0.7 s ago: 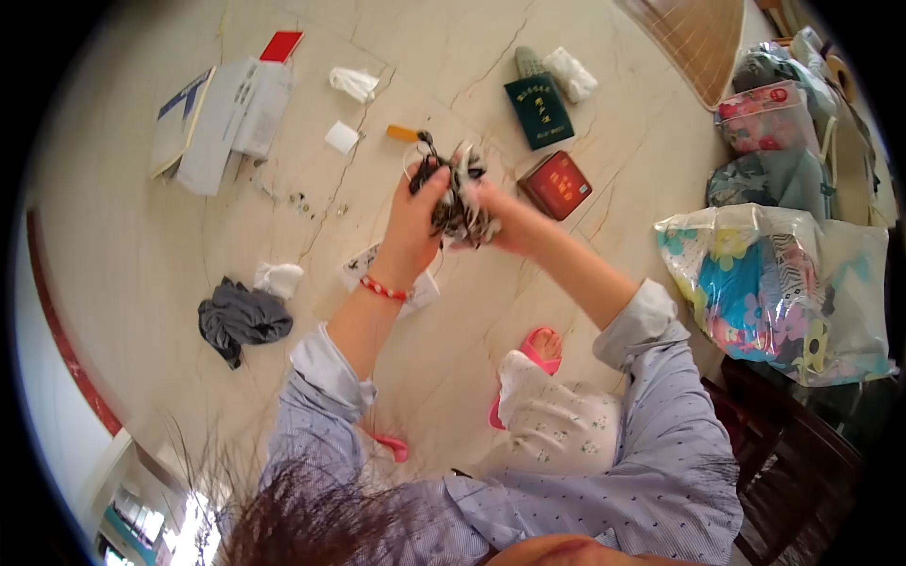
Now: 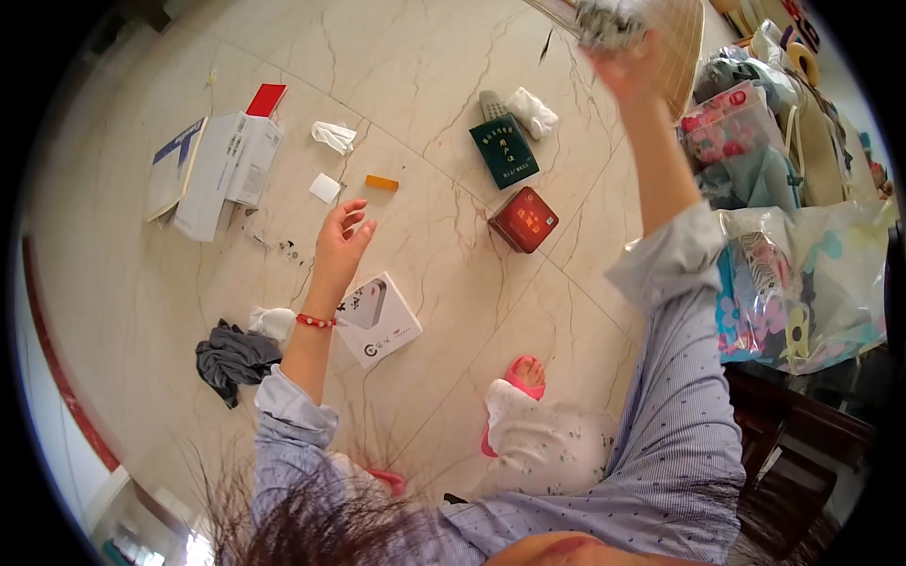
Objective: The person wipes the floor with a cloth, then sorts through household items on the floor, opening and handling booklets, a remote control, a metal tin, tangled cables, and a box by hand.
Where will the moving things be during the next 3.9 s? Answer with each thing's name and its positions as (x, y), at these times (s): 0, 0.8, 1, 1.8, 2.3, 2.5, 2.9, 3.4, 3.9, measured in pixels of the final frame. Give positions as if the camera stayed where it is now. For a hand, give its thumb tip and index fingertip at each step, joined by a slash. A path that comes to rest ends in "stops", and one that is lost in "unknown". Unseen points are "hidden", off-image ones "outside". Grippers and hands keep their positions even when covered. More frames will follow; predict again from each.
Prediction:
tangled bundle of cables: (610, 23) (563, 14) stops
red square metal tin: (524, 219) (515, 219) (539, 210) (583, 183) stops
dark green booklet: (504, 151) (504, 151) (504, 151) (500, 148) (583, 168) (564, 180) stops
white printed product box: (375, 318) (375, 318) (375, 318) (377, 318) (374, 319) (372, 319) (374, 319) (360, 320) (355, 298)
left hand: (373, 225)/(364, 204) (360, 267)/(354, 248) (360, 270)/(353, 250) (351, 320)/(340, 289) (346, 326)/(338, 299) (336, 335)/(330, 306) (318, 366)/(311, 341) (255, 370)/(242, 348) (218, 365)/(216, 361)
right hand: (637, 38)/(609, 35) (509, 250)/(518, 191) (535, 230)/(548, 180) (514, 160)/(536, 141) (606, 189)/(628, 182) (519, 192)/(526, 167) (426, 331)/(370, 292) (403, 338)/(363, 285) (401, 321)/(365, 258)

